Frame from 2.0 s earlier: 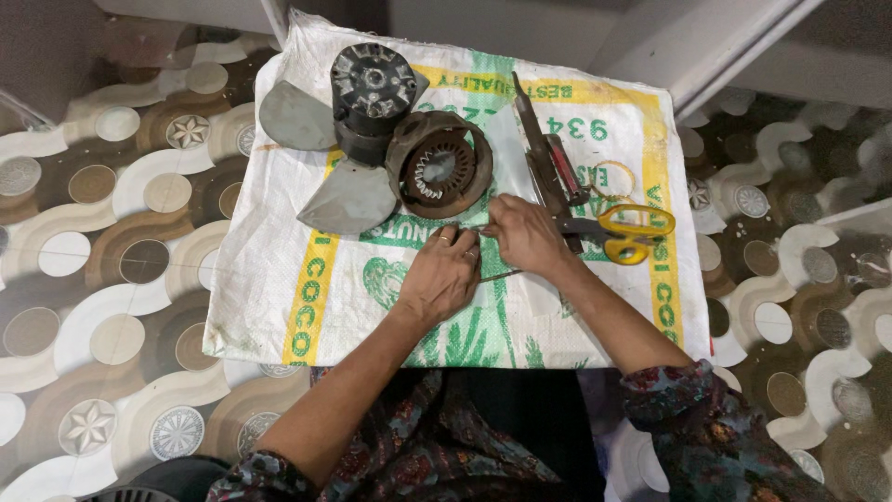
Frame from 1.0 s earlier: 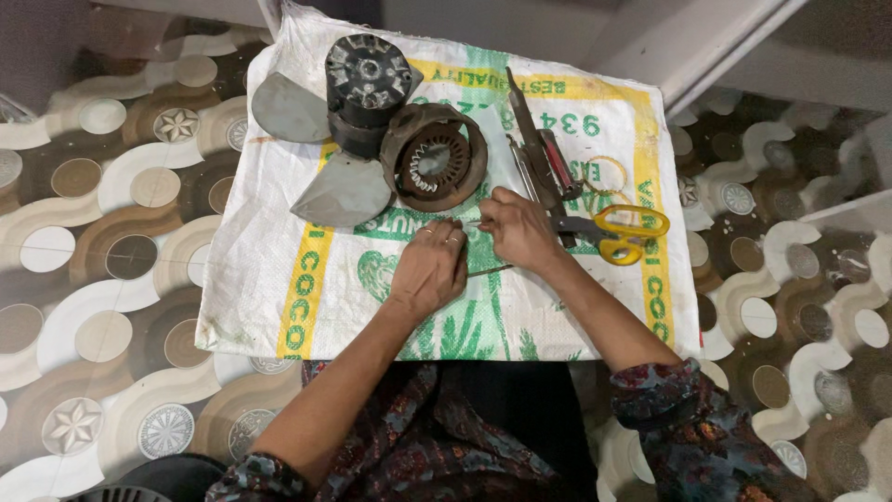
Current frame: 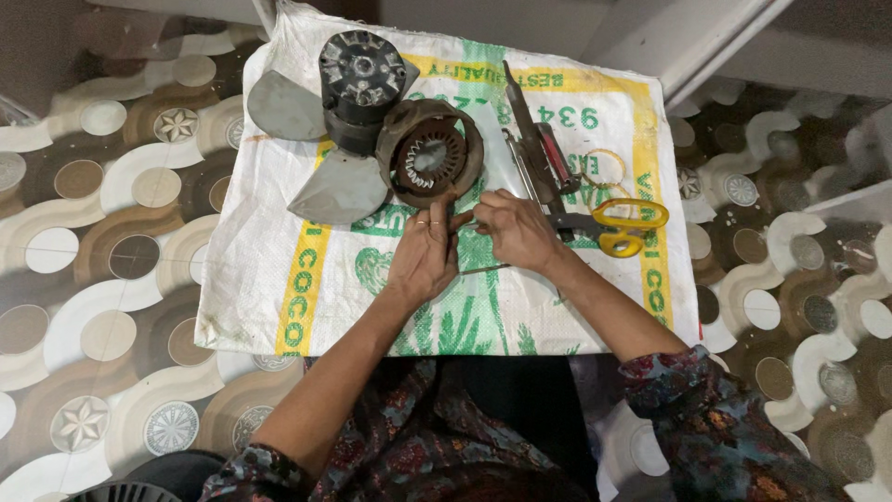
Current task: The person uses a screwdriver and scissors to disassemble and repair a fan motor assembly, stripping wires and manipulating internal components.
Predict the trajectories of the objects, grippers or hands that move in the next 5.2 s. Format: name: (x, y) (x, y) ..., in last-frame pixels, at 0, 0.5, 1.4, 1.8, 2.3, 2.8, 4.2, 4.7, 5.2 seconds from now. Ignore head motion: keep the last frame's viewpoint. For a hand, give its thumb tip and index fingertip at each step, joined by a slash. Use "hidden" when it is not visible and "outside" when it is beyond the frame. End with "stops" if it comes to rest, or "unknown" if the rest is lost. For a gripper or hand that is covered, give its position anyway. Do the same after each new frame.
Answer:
left hand: (449, 240)/(453, 198) (455, 242)/(449, 187) (460, 217)/(461, 210) (465, 222)/(464, 211) (464, 223)/(461, 225) (464, 223)/(461, 220) (463, 223)/(462, 218) (469, 228)/(470, 209) (468, 218)/(472, 211)
right hand: (484, 225)/(489, 225) (473, 228)/(479, 214) (474, 228)/(475, 213) (482, 223)/(479, 211) (475, 225)/(474, 221) (481, 234)/(480, 225) (484, 227)/(479, 219) (487, 220)/(488, 219) (488, 219)/(489, 219)

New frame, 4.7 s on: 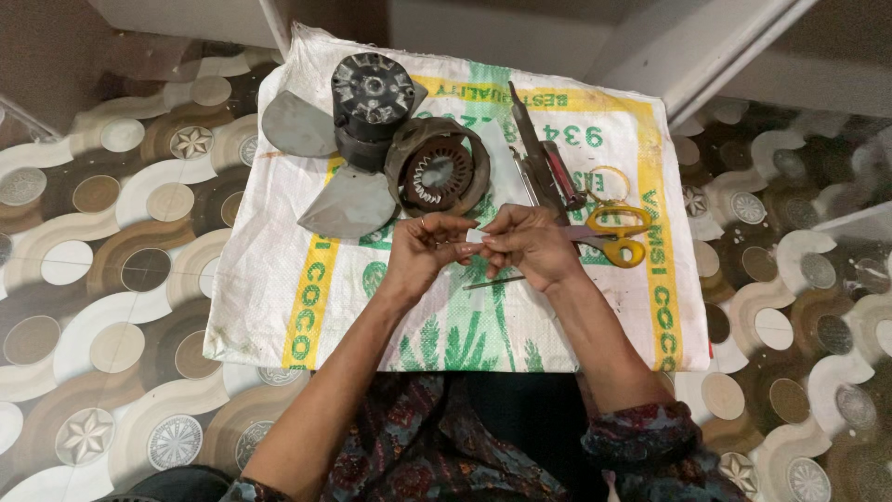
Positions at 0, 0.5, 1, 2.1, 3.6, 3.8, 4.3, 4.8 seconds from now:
small white insulation strip: (475, 237) (477, 239) (472, 235) (465, 238) (449, 206) (448, 206) (461, 229) (469, 244)
left hand: (473, 245)/(475, 226) (472, 236)/(476, 228) (462, 230)/(466, 229) (457, 235)/(459, 236) (422, 225)/(405, 174) (421, 222)/(391, 172) (442, 236)/(435, 213) (460, 242)/(460, 236)
right hand: (491, 237)/(492, 236) (492, 237)/(494, 236) (471, 251)/(473, 233) (467, 252)/(467, 243) (455, 208)/(459, 206) (459, 210)/(455, 203) (469, 237)/(461, 216) (479, 249)/(473, 235)

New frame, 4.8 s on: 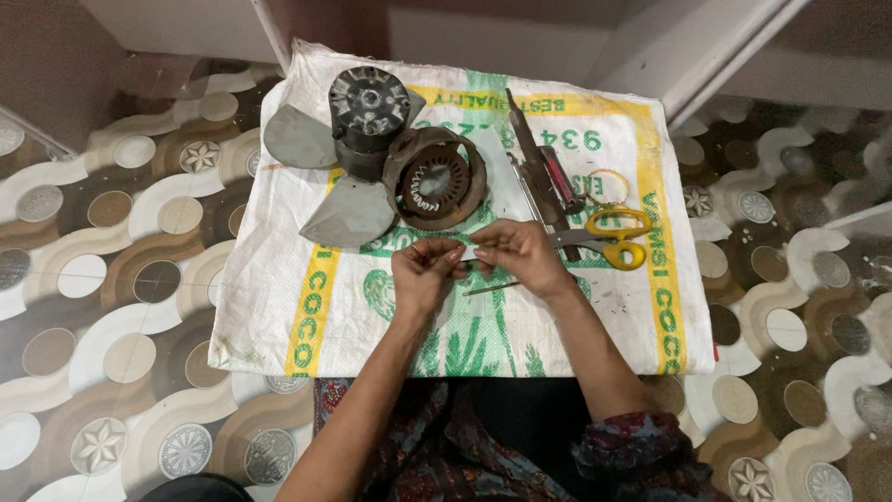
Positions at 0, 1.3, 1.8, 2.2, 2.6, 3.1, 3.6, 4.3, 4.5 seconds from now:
left hand: (459, 249)/(460, 244) (462, 236)/(460, 244) (461, 240)/(464, 238) (465, 246)/(465, 241) (464, 255)/(466, 245) (464, 259)/(465, 249) (462, 258)/(464, 253) (465, 270)/(471, 250) (466, 260)/(468, 252)
right hand: (478, 255)/(472, 242) (486, 249)/(482, 247) (479, 248)/(479, 246) (484, 251)/(481, 242) (483, 251)/(477, 243) (482, 254)/(479, 247) (479, 274)/(480, 263) (481, 261)/(481, 259) (481, 263)/(482, 261)

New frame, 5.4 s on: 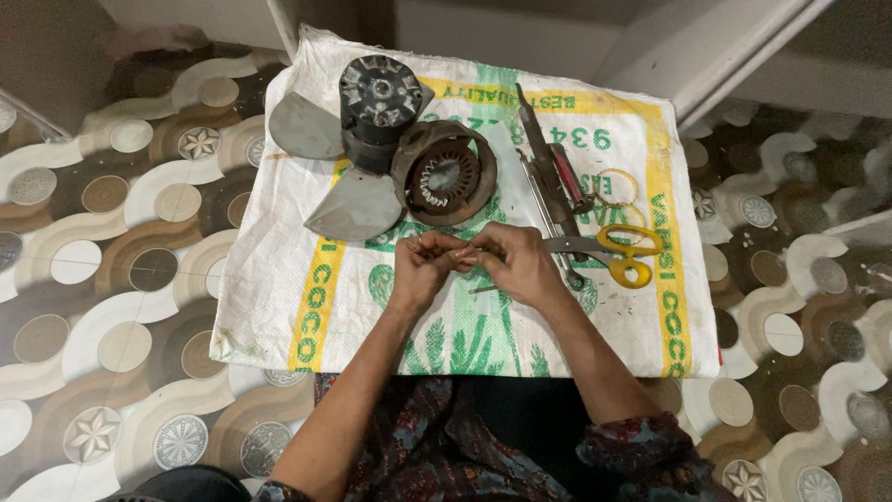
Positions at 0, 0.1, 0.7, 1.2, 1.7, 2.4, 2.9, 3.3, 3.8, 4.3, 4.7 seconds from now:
small white insulation strip: (474, 250) (474, 250) (464, 230) (457, 213) (456, 208) (448, 209) (440, 208) hidden hidden hidden hidden
left hand: (465, 252)/(468, 245) (464, 248)/(466, 240) (461, 246)/(463, 243) (453, 246)/(444, 220) (422, 213)/(394, 191) (427, 221)/(404, 207) (416, 219)/(397, 205) (478, 131)/(461, 126) (471, 153)/(472, 148) stops
right hand: (476, 257)/(475, 248) (476, 266)/(475, 249) (481, 251)/(475, 247) (470, 214)/(465, 214) (468, 208)/(465, 208) (460, 208)/(462, 208) (453, 208)/(453, 212) (454, 218)/(463, 208) (462, 225)/(461, 225) (454, 223)/(460, 223) (462, 222)/(475, 219)

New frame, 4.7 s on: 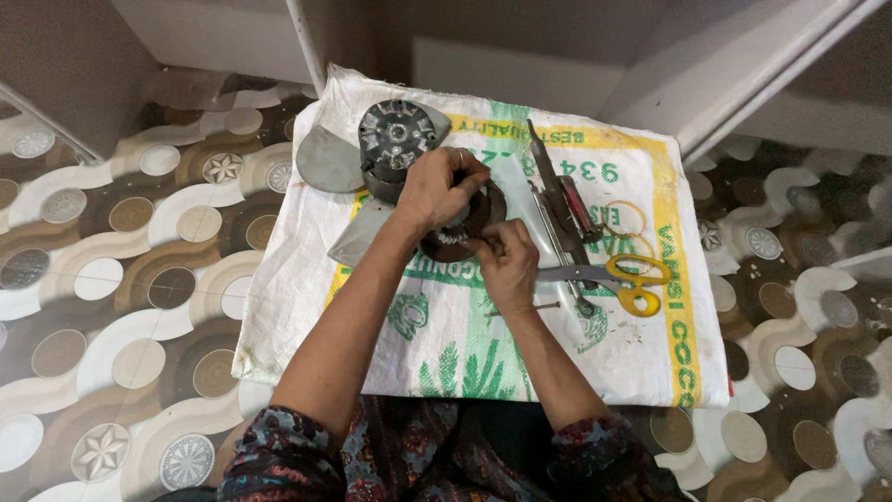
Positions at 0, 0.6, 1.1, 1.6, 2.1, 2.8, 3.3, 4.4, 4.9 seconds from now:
long thin metal bolt: (538, 307) (538, 307) (538, 307) (538, 307) (538, 307) (538, 307) (538, 307) (509, 302) (482, 239)
right hand: (474, 241)/(487, 237) (482, 244)/(485, 241) (474, 243)/(482, 237) (468, 244)/(472, 236) (470, 248)/(476, 250) (478, 240)/(494, 238) (488, 240)/(495, 237) (517, 307)/(524, 299) (495, 251)/(500, 249)

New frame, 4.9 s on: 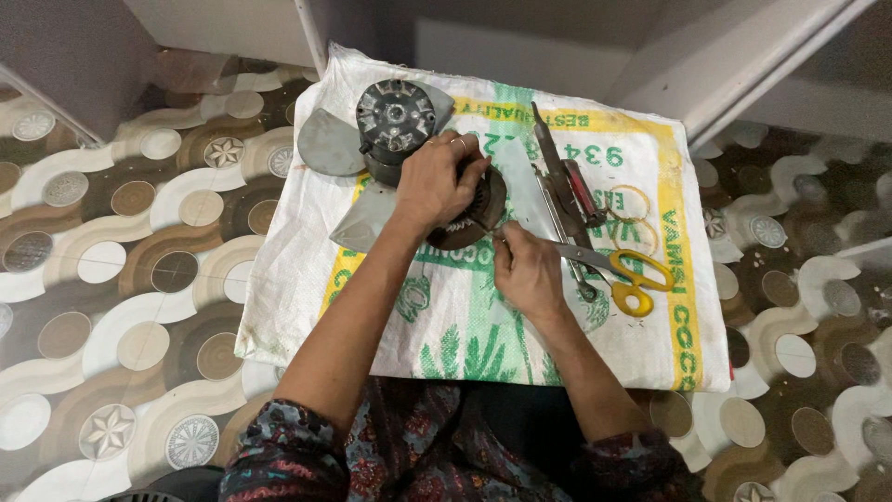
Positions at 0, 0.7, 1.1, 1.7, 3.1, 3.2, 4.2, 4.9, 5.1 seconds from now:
right hand: (497, 240)/(502, 239) (492, 248)/(486, 236) (497, 239)/(490, 231) (488, 244)/(484, 229) (489, 249)/(484, 239) (487, 244)/(486, 240) (483, 249)/(486, 239) (485, 242)/(480, 236) (491, 255)/(492, 256)

